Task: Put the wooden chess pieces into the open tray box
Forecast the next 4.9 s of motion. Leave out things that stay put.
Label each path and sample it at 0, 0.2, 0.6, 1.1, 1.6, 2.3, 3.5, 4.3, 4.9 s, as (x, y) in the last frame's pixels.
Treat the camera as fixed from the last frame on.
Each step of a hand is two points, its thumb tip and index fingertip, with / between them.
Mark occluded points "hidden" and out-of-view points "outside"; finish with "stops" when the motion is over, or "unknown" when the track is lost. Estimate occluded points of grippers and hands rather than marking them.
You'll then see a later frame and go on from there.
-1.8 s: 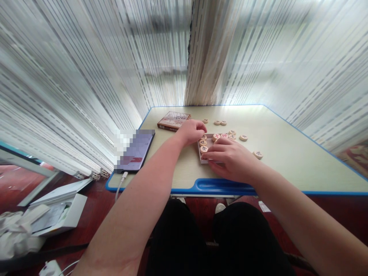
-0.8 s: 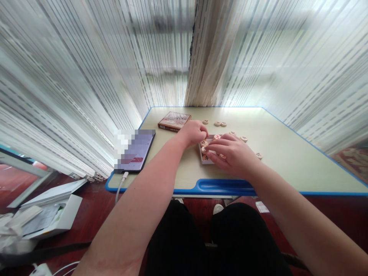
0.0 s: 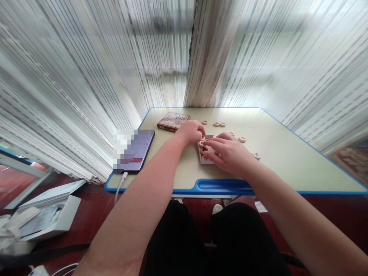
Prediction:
round wooden chess piece: (222, 124) (222, 124) (222, 124) (222, 124) (222, 124) (222, 124) (222, 124) (229, 129) (230, 128)
left hand: (198, 134)/(205, 136) (198, 133)/(204, 135) (198, 130)/(205, 129) (203, 126)/(207, 128) (204, 128)/(207, 130) (202, 129)/(207, 131) (203, 128)/(206, 130) (202, 132)/(207, 132) (202, 129)/(205, 130)
right hand: (205, 152)/(201, 147) (205, 153)/(202, 147) (234, 124)/(226, 127) (235, 130)/(229, 131) (235, 139)/(227, 138) (235, 137)/(225, 135) (235, 137)/(225, 134) (231, 128)/(227, 127) (242, 134)/(238, 131)

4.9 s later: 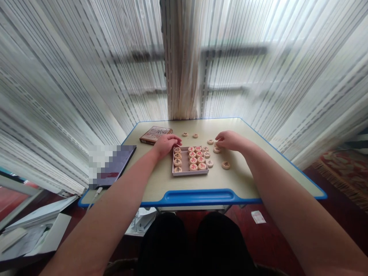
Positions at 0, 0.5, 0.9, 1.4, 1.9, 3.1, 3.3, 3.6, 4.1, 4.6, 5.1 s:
round wooden chess piece: (205, 139) (203, 139) (200, 139) (176, 163) (171, 166) (171, 167) (171, 166) (167, 167) (168, 166) (174, 169) (174, 169)
right hand: (218, 144)/(215, 141) (216, 145)/(218, 143) (201, 141)/(200, 137) (182, 164)/(178, 165) (178, 167)/(175, 167) (181, 164)/(177, 166) (181, 164)/(176, 167) (182, 172)/(172, 174) (180, 171)/(173, 172) (209, 146)/(209, 149) (206, 155)/(212, 154)

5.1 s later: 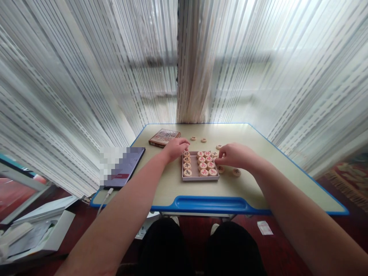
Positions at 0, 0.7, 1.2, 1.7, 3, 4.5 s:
round wooden chess piece: (218, 160) (205, 151) (197, 154) (197, 160) stops
left hand: (188, 144)/(190, 147) (193, 145)/(194, 151) (196, 149)/(197, 153) (195, 149)/(197, 152) (192, 150)/(197, 152) (191, 150)/(196, 152)
right hand: (216, 160)/(221, 160) (207, 153)/(206, 151) (200, 157)/(198, 153) (199, 162)/(196, 162) (222, 140)/(219, 140) (220, 156)/(215, 155)

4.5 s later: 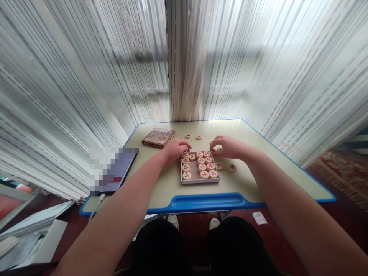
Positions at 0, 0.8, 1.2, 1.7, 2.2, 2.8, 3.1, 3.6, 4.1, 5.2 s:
round wooden chess piece: (212, 150) (192, 153) stops
round wooden chess piece: (188, 136) (188, 136) (188, 136) (188, 136) (189, 134) (192, 155) (192, 161) stops
left hand: (186, 148)/(191, 150) (187, 149)/(192, 151) (187, 147)/(192, 150) (187, 146)/(191, 151) (175, 142)/(181, 144) (178, 146)/(184, 149) (177, 146)/(183, 149) (179, 146)/(184, 149) (185, 148)/(192, 151) (186, 150)/(193, 155)
right hand: (215, 153)/(210, 152) (192, 156)/(191, 153) (192, 157)/(190, 154) (194, 153)/(192, 152) (187, 135)/(189, 132) (194, 156)/(191, 155) (195, 165)/(191, 167) (195, 158)/(192, 160) (196, 156)/(193, 159) (192, 165)/(195, 165)

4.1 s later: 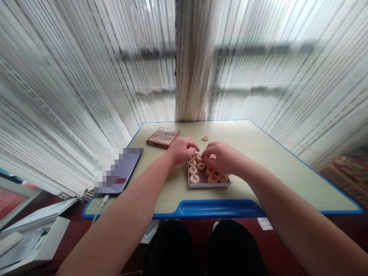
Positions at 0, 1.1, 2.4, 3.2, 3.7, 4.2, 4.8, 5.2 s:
round wooden chess piece: (220, 145) (220, 145) (220, 145) (220, 145) (220, 145) (220, 145) (219, 145) (208, 139)
left hand: (192, 149)/(200, 152) (194, 151)/(200, 156) (191, 151)/(203, 153) (190, 151)/(202, 154) (190, 151)/(201, 154) (189, 152)/(196, 153) (191, 149)/(196, 153) (200, 144)/(198, 149)
right hand: (204, 158)/(201, 161) (200, 167)/(203, 168) (201, 161)/(201, 163) (199, 161)/(199, 162) (214, 146)/(211, 147) (219, 144)/(219, 137) (216, 144)/(217, 143) (209, 140)/(211, 137)

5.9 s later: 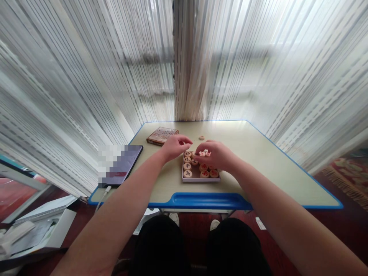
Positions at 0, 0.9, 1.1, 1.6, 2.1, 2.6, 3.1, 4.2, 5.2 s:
round wooden chess piece: hidden hidden hidden hidden (222, 150) (207, 145) (203, 146) (200, 143) (195, 160)
left hand: (190, 145)/(192, 145) (191, 147)/(192, 149) (191, 148)/(192, 150) (190, 149)/(193, 150) (194, 150)/(194, 152) (193, 146)/(193, 148) (200, 150)/(197, 149) (196, 139)/(195, 143) (192, 133)/(192, 143)
right hand: (195, 157)/(196, 154) (194, 161)/(194, 161) (195, 160)/(196, 160) (203, 149)/(204, 150) (220, 152)/(221, 149) (206, 147)/(208, 146) (201, 151)/(200, 147) (199, 147)/(200, 144) (199, 160)/(196, 155)

